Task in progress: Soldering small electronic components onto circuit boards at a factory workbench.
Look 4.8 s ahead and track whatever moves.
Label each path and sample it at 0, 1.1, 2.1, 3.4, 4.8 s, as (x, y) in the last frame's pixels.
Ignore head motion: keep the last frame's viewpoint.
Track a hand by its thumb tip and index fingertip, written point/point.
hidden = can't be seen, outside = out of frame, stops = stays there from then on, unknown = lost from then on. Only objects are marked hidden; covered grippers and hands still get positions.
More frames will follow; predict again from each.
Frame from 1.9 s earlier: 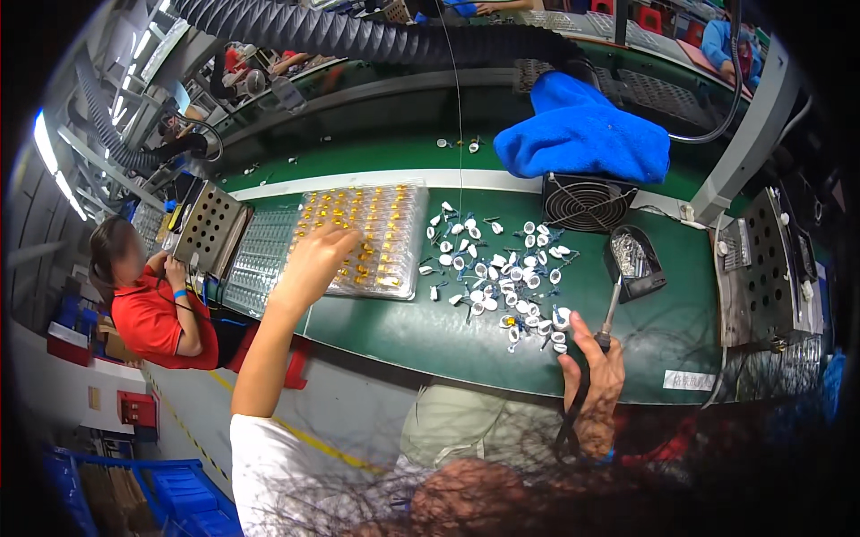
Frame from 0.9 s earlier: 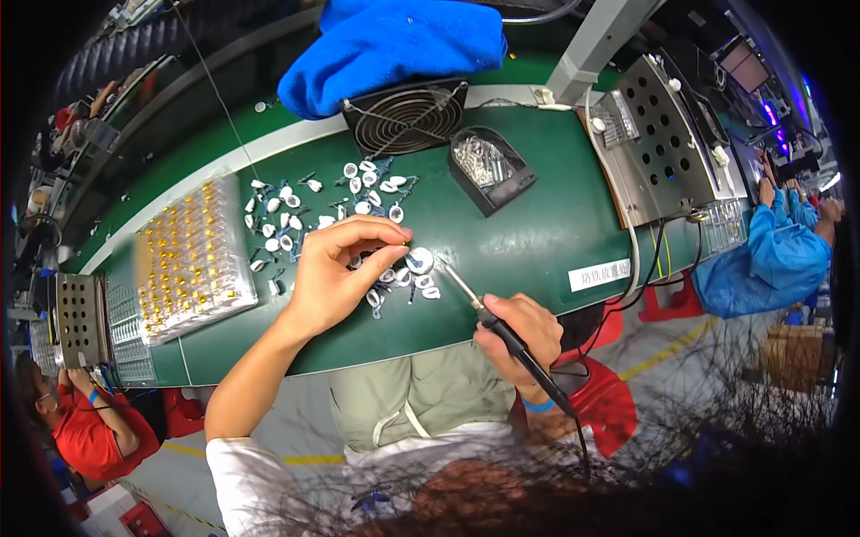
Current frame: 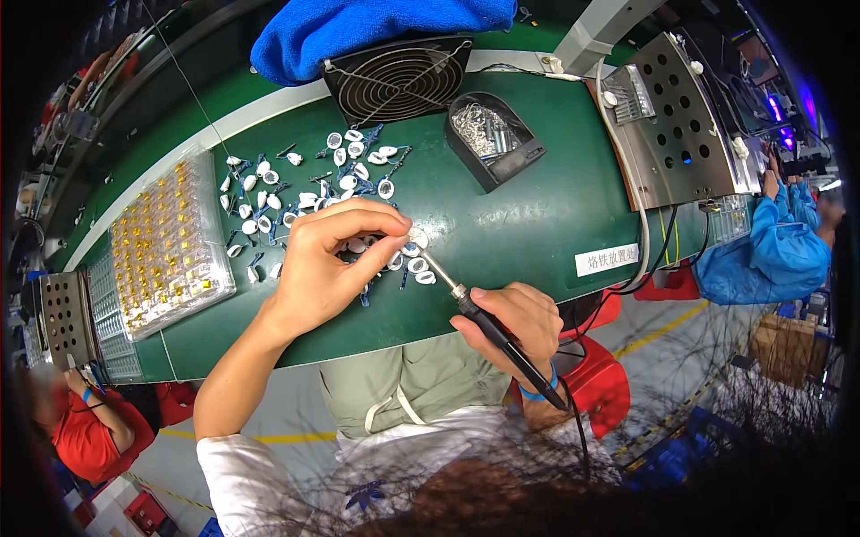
soldering iron with black handle: (481, 320) (483, 318) (481, 319) (482, 322) (495, 249)
white earbud shell with blue board: (417, 239) (417, 239) (417, 239) (417, 239) (156, 136)
left hand: (394, 242)/(399, 231) (395, 248)/(407, 221) (394, 250)/(404, 223) (396, 246)/(408, 224) (151, 143)/(154, 133)
right hand: (451, 320)/(475, 291) (453, 322)/(477, 293) (450, 324)/(476, 295) (452, 328)/(479, 295) (462, 265)/(474, 232)

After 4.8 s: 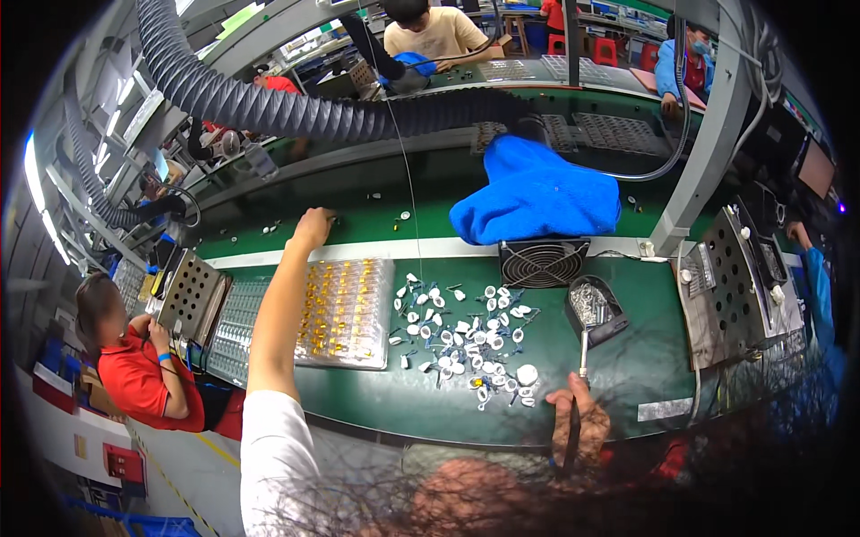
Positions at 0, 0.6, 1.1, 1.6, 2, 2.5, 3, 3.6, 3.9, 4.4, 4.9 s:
soldering iron with black handle: (580, 389) (575, 396) (547, 389) (565, 388) (575, 392) (575, 434) (560, 439) (557, 437) (562, 439) (569, 438) (560, 439)
small yellow component: hidden hidden hidden hidden (388, 319) (513, 349) (525, 370) stops
left hand: (327, 220)/(331, 213) (452, 333)/(451, 323) (505, 378)/(512, 370) (335, 320)/(339, 309) (371, 328)/(381, 317) (502, 353)/(510, 345) (517, 372)/(523, 362) (517, 373)/(523, 363) (517, 372)/(523, 363) (517, 377)/(526, 368) (515, 376)/(527, 361)
right hand: (555, 398)/(569, 374) (555, 403)/(552, 394) (531, 406)/(534, 391) (531, 399)/(541, 391) (536, 402)/(549, 393) (557, 440)/(581, 404) (542, 433)/(565, 417) (539, 434)/(559, 416) (540, 437)/(564, 419) (547, 438)/(571, 421) (539, 437)/(562, 418)

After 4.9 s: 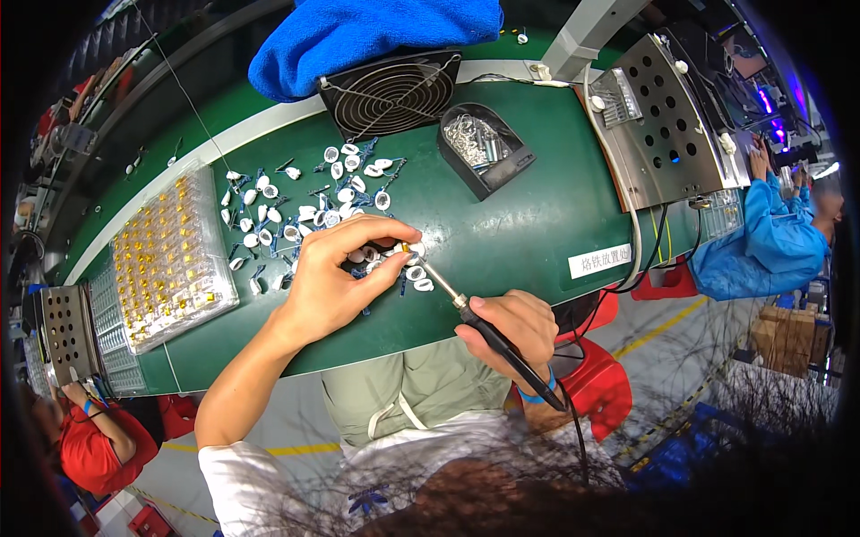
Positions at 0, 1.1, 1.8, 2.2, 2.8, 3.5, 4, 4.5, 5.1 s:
soldering iron with black handle: (481, 326) (514, 249) (487, 256) (494, 248) (492, 254) (473, 261) stops
white earbud shell with blue board: hidden hidden hidden hidden hidden hidden (180, 127) (180, 127) (252, 148)
left hand: (397, 259)/(407, 235) (395, 260)/(400, 244) (215, 122)/(212, 107) (214, 125)/(217, 111) (204, 113)/(210, 96) (387, 255)/(400, 240) (155, 167)/(153, 157) (176, 131)/(173, 127) (232, 151)/(234, 142)
right hand: (453, 328)/(476, 300) (484, 267)/(504, 229) (461, 265)/(478, 229) (467, 257)/(485, 223) (473, 259)/(489, 228) (442, 276)/(436, 259) (438, 281)/(436, 258) (442, 288)/(445, 264) (440, 281)/(441, 257)

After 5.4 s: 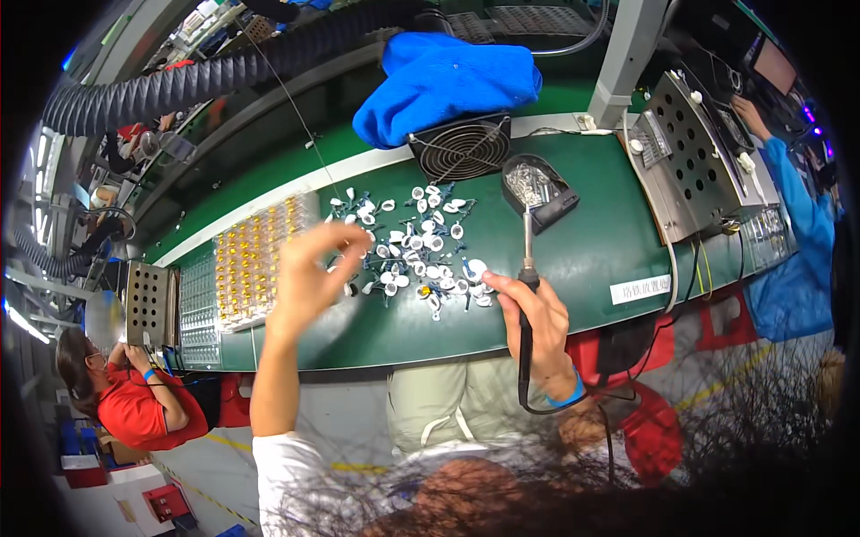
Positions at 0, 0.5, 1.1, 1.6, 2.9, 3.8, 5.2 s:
soldering iron with black handle: (528, 282) (527, 285) (535, 336) (521, 340) (524, 339) (523, 338) (536, 287)
small yellow component: (423, 290) (423, 290) (465, 262) (469, 268) (464, 269) (466, 269) hidden
left hand: (357, 245)/(361, 231) (411, 295)/(414, 281) (455, 269)/(463, 260) (459, 271)/(468, 263) (459, 278)/(467, 261) (460, 277)/(469, 260) (330, 212)/(331, 201)
right hand: (501, 294)/(499, 278) (498, 296)/(499, 276) (512, 347)/(534, 305) (504, 338)/(520, 317) (510, 341)/(525, 319) (509, 343)/(526, 320) (511, 296)/(521, 266)

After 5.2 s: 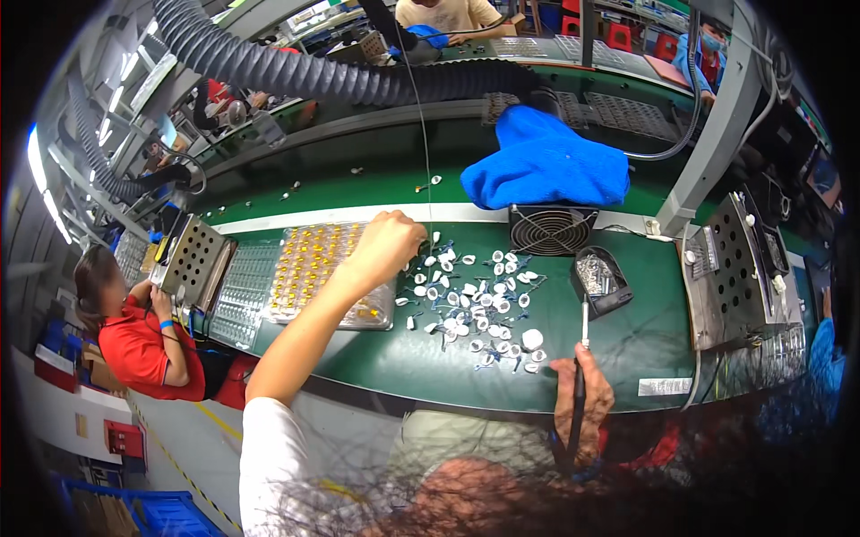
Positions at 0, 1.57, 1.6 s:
left hand: (412, 244)/(416, 234) (331, 289)/(338, 274) (329, 290)/(335, 275)
right hand: (557, 368)/(575, 344) (540, 366)/(546, 346) (540, 366)/(546, 346)

